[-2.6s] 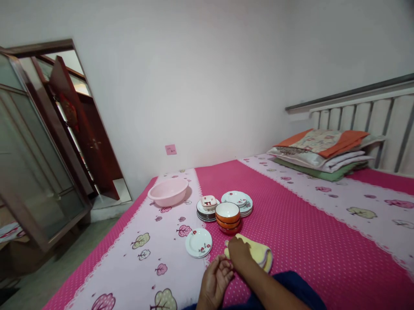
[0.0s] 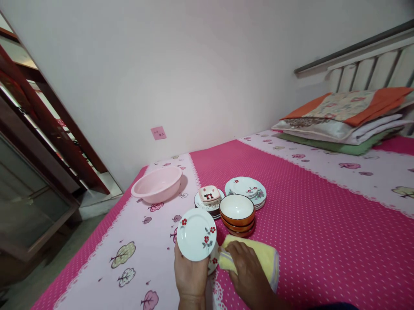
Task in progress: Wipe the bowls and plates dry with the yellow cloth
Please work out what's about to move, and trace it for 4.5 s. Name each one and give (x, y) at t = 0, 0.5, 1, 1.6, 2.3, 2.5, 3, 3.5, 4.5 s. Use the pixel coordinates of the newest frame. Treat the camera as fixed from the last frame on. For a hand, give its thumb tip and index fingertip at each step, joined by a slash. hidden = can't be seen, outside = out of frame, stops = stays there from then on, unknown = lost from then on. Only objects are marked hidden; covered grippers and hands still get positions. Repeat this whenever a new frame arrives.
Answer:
yellow cloth: (256, 260) (251, 255) (249, 248) (211, 216) (193, 253) (199, 231) (225, 249) (208, 221) (203, 242)
small white plate with red flowers: (197, 234) (193, 240) (197, 242) (198, 242) (203, 236) (203, 261) (190, 245) (205, 261) (203, 239)
left hand: (177, 237)/(178, 224) (172, 239)/(181, 227) (174, 241)/(182, 227) (173, 240)/(186, 223) (186, 259)/(198, 248) (183, 252)/(193, 238) (170, 244)/(186, 233) (189, 242)/(205, 230) (183, 245)/(195, 236)
right hand: (235, 269)/(224, 254) (238, 265)/(229, 253) (253, 241)/(250, 240) (213, 216)/(208, 211) (190, 271)/(183, 263) (204, 240)/(189, 237) (208, 270)/(196, 268) (207, 228)/(194, 222) (194, 254)/(184, 249)

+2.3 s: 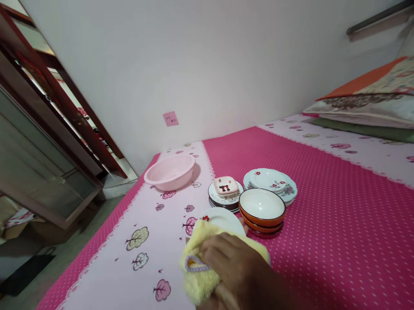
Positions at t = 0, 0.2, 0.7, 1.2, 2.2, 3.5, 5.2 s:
yellow cloth: (210, 257) (218, 233) (249, 254) (231, 222) (223, 246) (210, 252) (214, 272)
small white plate with red flowers: (219, 231) (219, 261) (204, 243) (223, 265) (220, 238) (236, 237) hidden
left hand: (199, 253)/(213, 246) (196, 248)/(208, 235) (182, 239)/(200, 230) (204, 241)/(225, 230) (197, 242)/(211, 233) (209, 248)/(209, 238) unknown
right hand: (206, 278)/(198, 268) (225, 245)/(205, 239) (227, 277)/(212, 272) (230, 232)/(213, 222) (211, 260)/(199, 252) (202, 260)/(187, 250) (189, 286)/(182, 268)

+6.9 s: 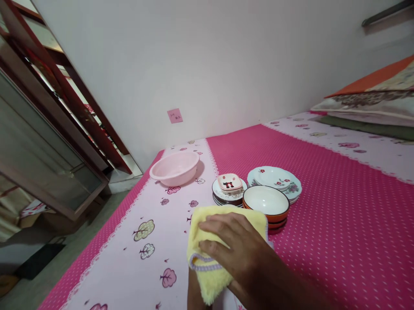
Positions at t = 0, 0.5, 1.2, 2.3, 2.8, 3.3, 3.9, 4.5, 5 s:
yellow cloth: (219, 243) (229, 229) (236, 248) (234, 244) (255, 208) (253, 234) (247, 228) (231, 229) (239, 246)
small white plate with red flowers: (203, 232) (209, 235) (202, 222) (211, 219) (217, 230) (218, 226) (216, 225) (221, 242) (204, 222)
left hand: (194, 230)/(193, 220) (219, 232)/(209, 217) (187, 225)/(197, 209) (190, 224)/(212, 222) (200, 225)/(209, 213) (194, 222)/(217, 216) (189, 224)/(207, 211) (215, 226)/(225, 218) (182, 226)/(194, 209)
right hand: (223, 257)/(199, 251) (235, 230)/(223, 218) (226, 231)/(219, 212) (211, 266)/(209, 268) (252, 218)/(237, 219) (234, 251)/(222, 255) (246, 241)/(229, 240) (241, 232)/(227, 237) (241, 233)/(234, 233)

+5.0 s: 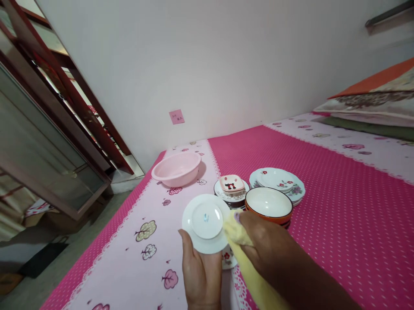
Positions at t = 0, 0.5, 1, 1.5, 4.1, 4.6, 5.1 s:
yellow cloth: (242, 248) (232, 244) (249, 258) (266, 247) (305, 219) (311, 222) hidden
small white plate with red flowers: (206, 223) (207, 224) (206, 234) (202, 234) (276, 177) stops
right hand: (243, 235)/(236, 235) (240, 248)/(226, 242) (225, 246)/(230, 245) (232, 249)/(221, 262) (293, 182)/(293, 188) (310, 182)/(310, 186) unknown

